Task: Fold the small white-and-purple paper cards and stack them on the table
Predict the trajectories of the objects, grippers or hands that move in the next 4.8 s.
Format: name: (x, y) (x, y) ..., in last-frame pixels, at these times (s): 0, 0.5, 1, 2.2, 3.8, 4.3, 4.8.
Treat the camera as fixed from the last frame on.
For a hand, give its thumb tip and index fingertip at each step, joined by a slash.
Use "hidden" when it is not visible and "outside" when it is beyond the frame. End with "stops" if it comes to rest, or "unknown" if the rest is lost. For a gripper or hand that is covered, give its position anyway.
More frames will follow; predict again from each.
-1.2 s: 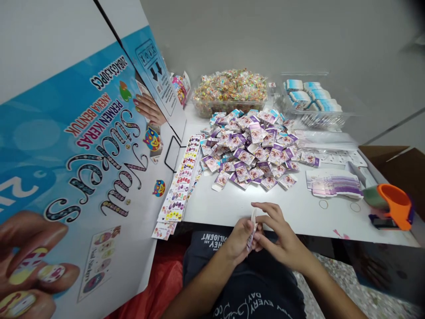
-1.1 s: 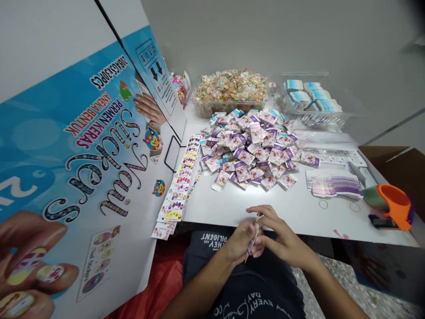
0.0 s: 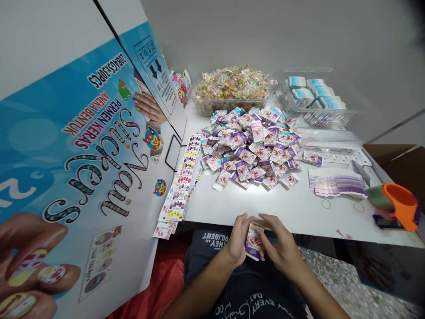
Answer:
white-and-purple paper card: (253, 241) (254, 241) (251, 237) (259, 132) stops
left hand: (248, 213)/(265, 224) (252, 214)/(263, 222) (244, 211)/(254, 213) (252, 208)/(251, 210) (258, 209)/(254, 212) stops
right hand: (260, 231)/(254, 222) (256, 226)/(254, 228) (255, 223)/(250, 218) (327, 189)/(321, 190) (326, 192)/(321, 192) (311, 182)/(324, 174) unknown

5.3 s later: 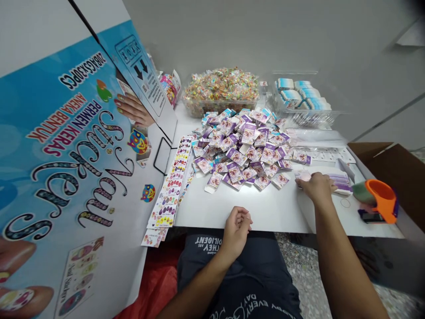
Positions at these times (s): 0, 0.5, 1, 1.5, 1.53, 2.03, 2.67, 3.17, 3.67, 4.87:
white-and-purple paper card: (305, 178) (282, 204) (256, 225) (256, 247) (256, 248) (247, 245) (247, 240) (245, 235) (246, 233) (244, 226)
left hand: (252, 212)/(248, 215) (249, 215)/(258, 211) (246, 230)/(266, 217) (258, 246)/(260, 251) (257, 248)/(259, 254) (249, 226)/(256, 244) (243, 217)/(246, 223) (241, 213)/(242, 220) (242, 211)/(246, 216) (254, 235)/(248, 209)
right hand: (297, 175)/(308, 177) (286, 196)/(283, 195) (275, 228)/(275, 225) (263, 254)/(257, 240) (263, 254)/(257, 243) (253, 241)/(252, 245) (249, 232)/(245, 225) (250, 230)/(245, 215) (252, 226)/(246, 221) (248, 227)/(241, 217)

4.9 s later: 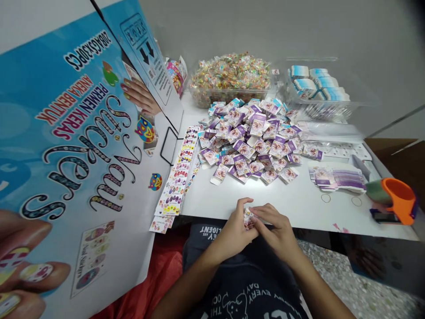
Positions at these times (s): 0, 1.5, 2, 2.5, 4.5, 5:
white-and-purple paper card: hidden (321, 177) (282, 210) (257, 230) (255, 228) (254, 219)
left hand: (259, 228)/(254, 202) (267, 227)/(264, 212) (264, 213)/(274, 219) (257, 231)/(263, 232) (252, 206)/(255, 217) (241, 202)/(251, 205)
right hand: (254, 219)/(247, 209) (324, 185)/(318, 182) (290, 226)/(287, 220) (268, 237)/(265, 219) (254, 214)/(252, 214) (259, 203)/(258, 200)

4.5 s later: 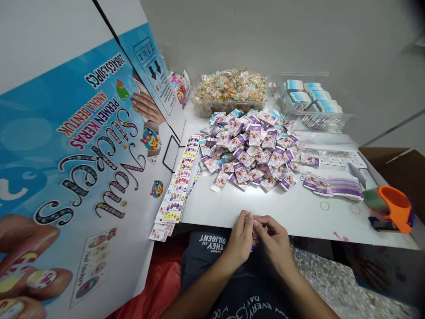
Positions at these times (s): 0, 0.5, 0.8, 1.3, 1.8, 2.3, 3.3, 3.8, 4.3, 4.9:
white-and-purple paper card: (254, 236) (254, 227) hidden hidden hidden hidden hidden hidden hidden hidden
white-and-purple paper card: hidden hidden hidden (314, 183) (266, 226) (256, 243) (252, 241) (252, 244) (256, 244) (259, 150)
left hand: (251, 213)/(255, 225) (241, 209)/(250, 213) (239, 211)/(248, 211) (241, 208)/(250, 212) (264, 220)/(274, 228) (257, 250)/(260, 252) (248, 227)/(251, 228) (246, 212)/(258, 227) unknown
right hand: (254, 222)/(252, 222) (258, 211)/(258, 207) (288, 165)/(291, 162) (308, 187)/(306, 181) (275, 242)/(271, 239) (263, 249)/(257, 236) (256, 241)/(251, 230) (257, 236)/(251, 230) (259, 232)/(252, 227) (294, 174)/(295, 162)

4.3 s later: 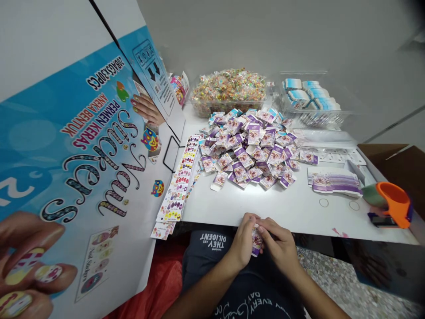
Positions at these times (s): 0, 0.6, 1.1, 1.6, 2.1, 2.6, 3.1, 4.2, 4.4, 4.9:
white-and-purple paper card: (256, 240) (257, 148) hidden hidden hidden hidden hidden hidden hidden hidden
white-and-purple paper card: hidden hidden (319, 183) (304, 181) (257, 233) (254, 241) (251, 237) (258, 222) stops
right hand: (259, 229)/(252, 224) (292, 171)/(293, 159) (306, 187)/(313, 178) (308, 197)/(303, 193) (267, 239)/(261, 224) (261, 237)/(257, 244) (257, 234)/(253, 228) (267, 213)/(265, 211) (267, 214)/(264, 212) (266, 219)/(261, 217)

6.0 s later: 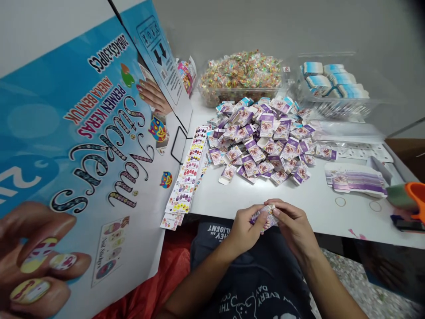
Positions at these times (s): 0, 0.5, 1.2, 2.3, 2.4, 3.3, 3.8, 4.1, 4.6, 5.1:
white-and-purple paper card: (266, 218) (271, 225) (266, 217) (273, 223) (274, 224) (267, 214) (286, 140) (255, 94) hidden hidden
left hand: (268, 212)/(272, 209) (274, 215)/(280, 218) (267, 209)/(274, 208) (275, 212)/(279, 217) (275, 212)/(279, 222) (267, 207)/(268, 201) (255, 198)/(259, 201) (255, 200)/(259, 204) (258, 203)/(261, 208) (262, 201)/(264, 212)
right hand: (273, 210)/(270, 205) (278, 214)/(277, 216) (272, 216)/(268, 200) (280, 214)/(281, 211) (281, 215)/(283, 213) (269, 215)/(268, 203) (302, 147)/(299, 140) (305, 139)/(306, 133) (337, 192)/(332, 183) (335, 192)/(331, 186)

